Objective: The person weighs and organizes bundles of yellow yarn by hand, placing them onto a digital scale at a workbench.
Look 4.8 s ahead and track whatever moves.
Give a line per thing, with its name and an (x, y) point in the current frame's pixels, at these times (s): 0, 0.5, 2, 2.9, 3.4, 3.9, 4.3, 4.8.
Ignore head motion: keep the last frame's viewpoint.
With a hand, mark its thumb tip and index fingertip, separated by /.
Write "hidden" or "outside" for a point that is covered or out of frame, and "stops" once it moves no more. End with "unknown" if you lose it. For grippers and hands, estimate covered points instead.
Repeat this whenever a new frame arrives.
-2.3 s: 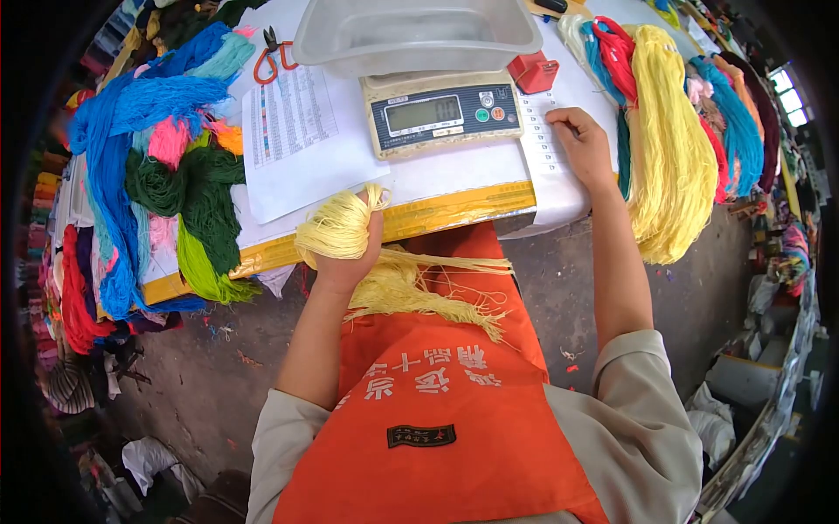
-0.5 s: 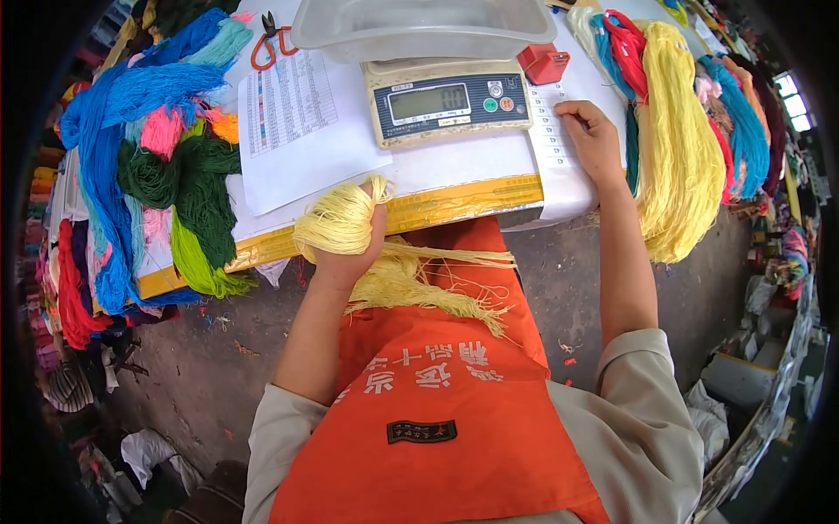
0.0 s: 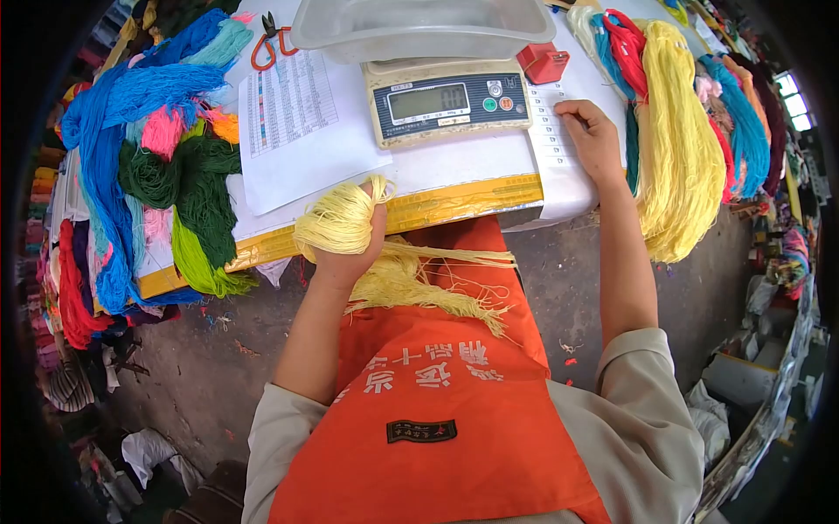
small yellow yarn bundle: (336, 225) (336, 225) (328, 215) (347, 239) (178, 364) (234, 263) (231, 227) (230, 237)
left hand: (380, 207)/(377, 186) (379, 207)/(375, 186) (366, 194)/(362, 180) (324, 190)/(334, 201) (75, 393)/(76, 383) (228, 213)/(236, 207) (257, 202)/(264, 205) (257, 205)/(260, 206)
right hand: (568, 117)/(561, 110) (568, 117)/(561, 110) (567, 117)/(561, 109) (600, 108)/(596, 100) (592, 107)/(587, 100) (592, 112)/(585, 104) (610, 111)/(606, 102) (594, 111)/(587, 104)

